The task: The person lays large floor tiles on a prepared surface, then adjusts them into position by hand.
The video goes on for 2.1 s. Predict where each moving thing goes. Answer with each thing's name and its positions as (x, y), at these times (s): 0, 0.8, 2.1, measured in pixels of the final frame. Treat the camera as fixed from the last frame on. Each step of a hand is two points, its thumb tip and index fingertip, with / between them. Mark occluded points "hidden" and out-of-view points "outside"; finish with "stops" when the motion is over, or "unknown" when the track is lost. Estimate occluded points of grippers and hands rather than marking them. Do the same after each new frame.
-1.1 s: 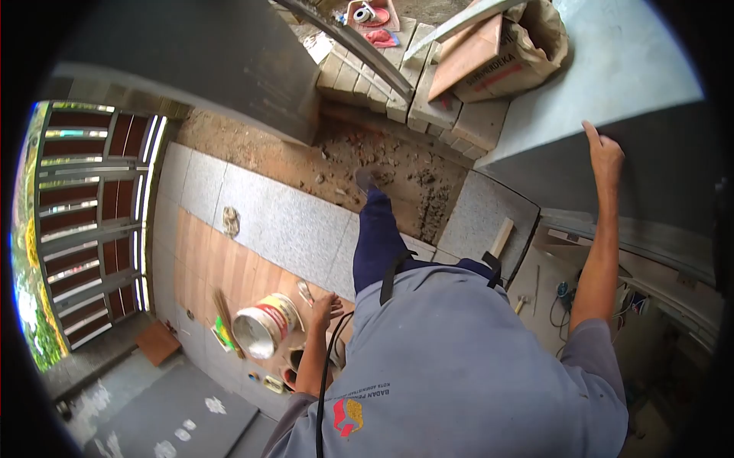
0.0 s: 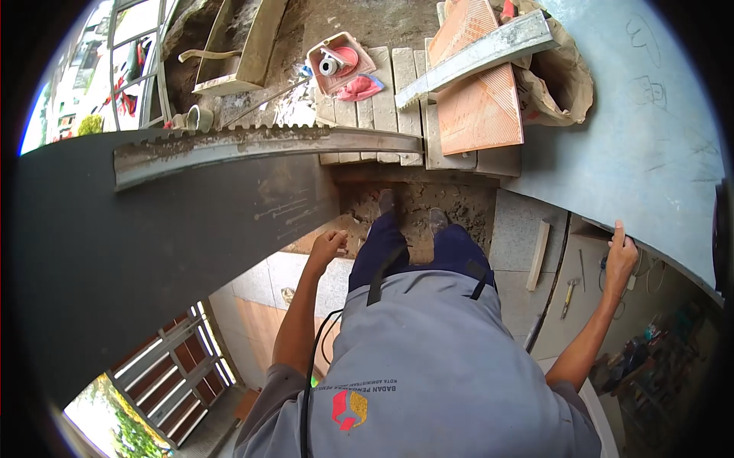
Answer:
short gray metal straightedge: (476, 56) (476, 56) (412, 18)
left hand: (343, 233)/(346, 239) (373, 212)/(367, 213) (433, 36)/(416, 16)
right hand: (619, 223)/(616, 240) (491, 282)/(488, 289) (426, 295)/(420, 299)

